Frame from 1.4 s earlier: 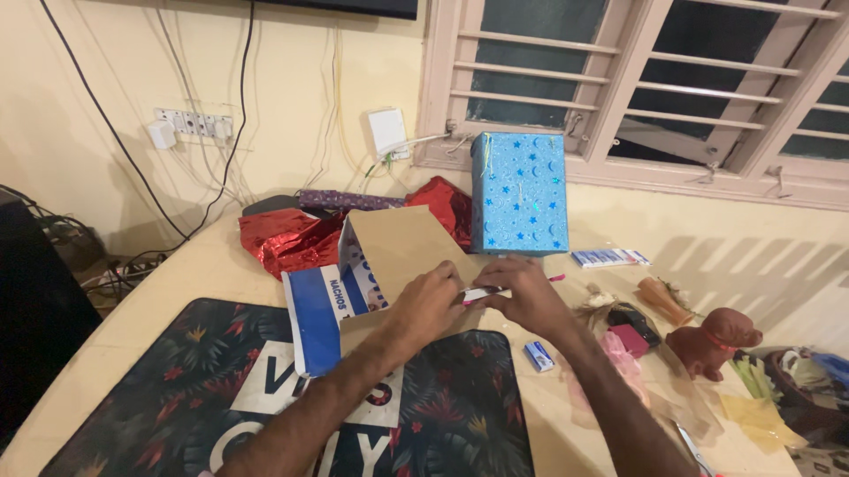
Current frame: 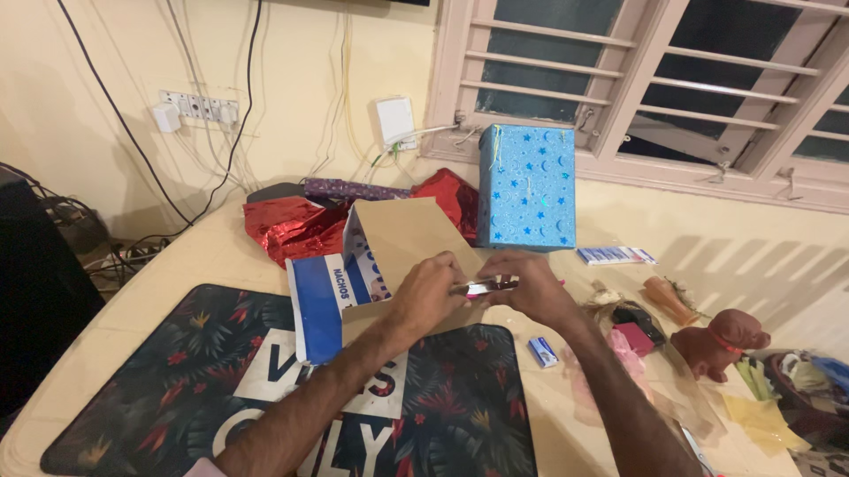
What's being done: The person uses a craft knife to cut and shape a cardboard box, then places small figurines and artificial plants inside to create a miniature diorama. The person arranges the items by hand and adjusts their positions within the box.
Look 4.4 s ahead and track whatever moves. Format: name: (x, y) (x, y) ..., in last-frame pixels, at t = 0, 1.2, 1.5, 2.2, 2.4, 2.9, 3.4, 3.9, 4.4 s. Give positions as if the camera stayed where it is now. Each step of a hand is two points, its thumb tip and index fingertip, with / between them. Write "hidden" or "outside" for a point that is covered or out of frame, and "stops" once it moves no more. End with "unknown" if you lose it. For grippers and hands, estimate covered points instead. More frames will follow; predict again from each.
blue and white Nachos cardboard box: (390, 269) (389, 268) (391, 268) (393, 268) (394, 266) (390, 267) (392, 269) (402, 279) (404, 290)
pink and silver stapler: (488, 285) (486, 287) (506, 313) (508, 337) (529, 297) (510, 280) (504, 278) (506, 297) (472, 318)
left hand: (467, 302)/(464, 286) (461, 298)/(460, 280) (469, 291)/(468, 284) (463, 295)/(463, 280) (454, 290)/(450, 278) (424, 292)/(426, 284) (370, 289)/(372, 280) (453, 348)/(442, 340) (384, 274)/(360, 226)
right hand: (483, 304)/(478, 273) (494, 308)/(484, 275) (502, 336)/(498, 303) (492, 352)/(504, 339) (509, 295)/(514, 298) (495, 276)/(503, 278) (487, 277)/(499, 266) (477, 295)/(480, 279) (426, 342)/(480, 274)

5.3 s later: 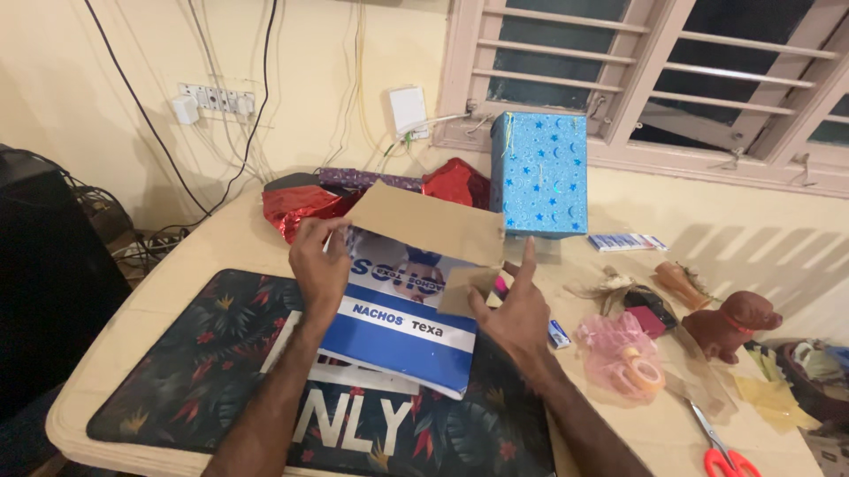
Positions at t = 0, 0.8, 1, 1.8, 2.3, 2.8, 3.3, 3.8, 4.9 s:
blue and white Nachos cardboard box: (414, 285) (425, 272) (429, 274) (434, 268) (433, 268) (431, 267) (428, 267) (432, 270) (425, 266)
pink and silver stapler: (500, 290) (547, 276) (553, 275) (533, 285) (593, 267) (559, 304) stops
brown dog figurine: (727, 326) (727, 326) (727, 326) (727, 326) (727, 326) (727, 326) (727, 326) (727, 326) (482, 266)
left hand: (338, 230)/(344, 220) (346, 226)/(335, 216) (339, 228)/(330, 218) (364, 238)/(354, 227) (359, 247)/(352, 240) (361, 249)/(353, 234) (359, 250)/(351, 235) (366, 241)/(357, 225) (363, 251)/(363, 231)
right hand: (466, 290)/(537, 235) (523, 272)/(541, 246) (530, 270)/(548, 245) (516, 286)/(534, 257) (576, 257)/(575, 263) (562, 293)/(568, 247) (545, 287)/(556, 258) (661, 264)/(673, 252) (464, 264)/(492, 229)

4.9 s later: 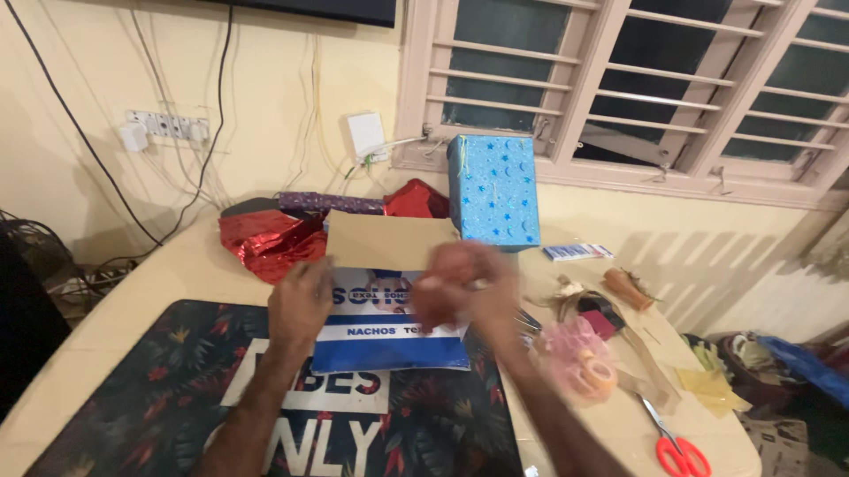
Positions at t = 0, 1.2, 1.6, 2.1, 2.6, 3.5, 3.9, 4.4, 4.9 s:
blue and white Nachos cardboard box: (391, 289) (406, 293) (406, 293) (408, 292) (406, 296) (406, 291) (413, 299) (412, 294) (409, 290)
brown dog figurine: (444, 285) (367, 289) (366, 289) (370, 287) (377, 296) (371, 290) (373, 273) stops
left hand: (329, 277)/(329, 257) (341, 274)/(340, 270) (340, 273)/(339, 267) (340, 273)/(341, 268) (346, 276)/(342, 265) (332, 264)/(334, 257) (338, 241)/(341, 244) (338, 240)/(335, 245) (338, 243)/(335, 248)
right hand: (427, 284)/(452, 249) (354, 301)/(376, 267) (360, 305)/(379, 265) (360, 309)/(378, 288) (373, 320)/(389, 289) (365, 319)/(389, 289) (369, 302)/(386, 273) (370, 296)/(385, 268) (371, 300)/(380, 262)

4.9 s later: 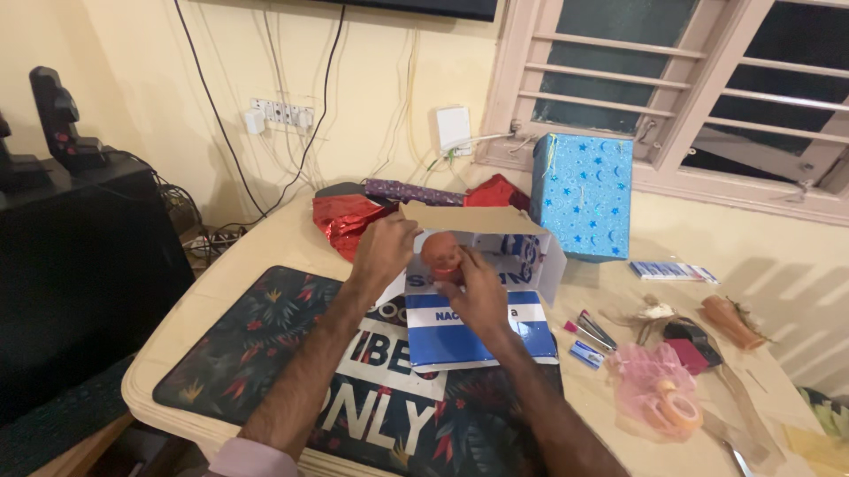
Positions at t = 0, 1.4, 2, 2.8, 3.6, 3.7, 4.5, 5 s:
brown dog figurine: (443, 258) (448, 261) (445, 258) (449, 255) (447, 258) (453, 257) (468, 266) (454, 259)
right hand: (440, 288)/(454, 252) (454, 267)/(462, 251) (456, 277)/(462, 243) (457, 271)/(461, 250) (445, 280)/(456, 249) (451, 276)/(462, 247) (485, 288)/(482, 257) (462, 281)/(480, 262)

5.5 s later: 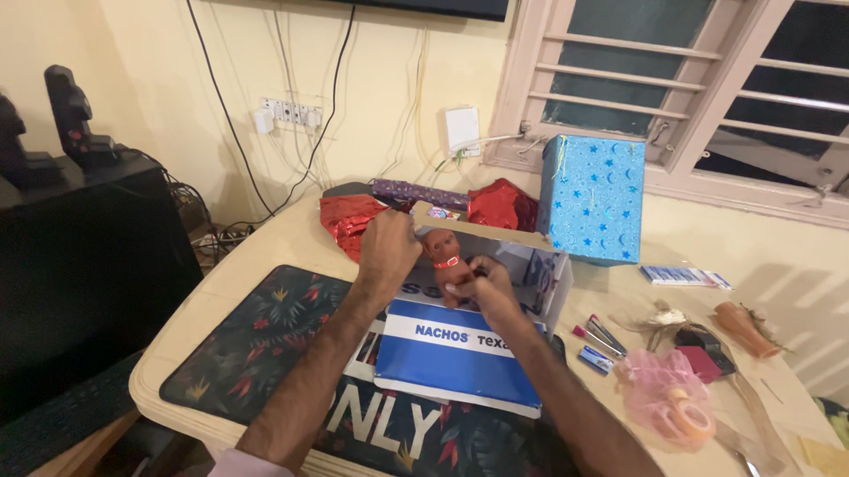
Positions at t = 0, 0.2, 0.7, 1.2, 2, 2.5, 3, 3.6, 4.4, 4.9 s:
blue and white Nachos cardboard box: (472, 302) (467, 301) (469, 300) (480, 300) (484, 290) stops
left hand: (408, 228)/(409, 228) (404, 233)/(405, 231) (407, 233)/(408, 230) (421, 235)/(416, 236) (422, 240)/(420, 245) (425, 244)/(424, 244) (417, 252)/(423, 247) (416, 261)/(419, 253) stops
right hand: (450, 286)/(465, 270) (444, 291)/(473, 291) (444, 289)/(468, 283) (439, 298)/(440, 256) (448, 283)/(462, 261) (431, 287)/(445, 271) (430, 297)/(437, 263) (429, 273)/(445, 259) (433, 292)/(452, 258) (434, 284)/(449, 272)

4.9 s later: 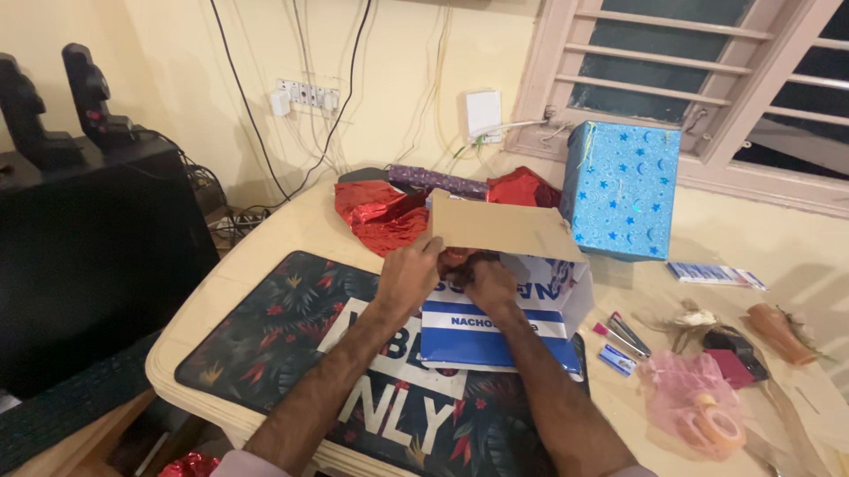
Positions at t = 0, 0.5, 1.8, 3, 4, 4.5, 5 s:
small terracotta vase with artificial plant: (780, 334) (780, 334) (780, 334) (780, 334) (740, 273) (506, 297) (507, 292)
left hand: (428, 259)/(435, 245) (426, 261)/(431, 250) (437, 196)/(438, 195) (439, 236)/(433, 229) (437, 240)/(434, 232) stops
right hand: (451, 278)/(467, 267) (441, 269)/(473, 253) (558, 408)/(540, 373) (653, 392)/(653, 358) (774, 267)/(776, 253) (502, 308)/(496, 277) (509, 294)/(517, 262)

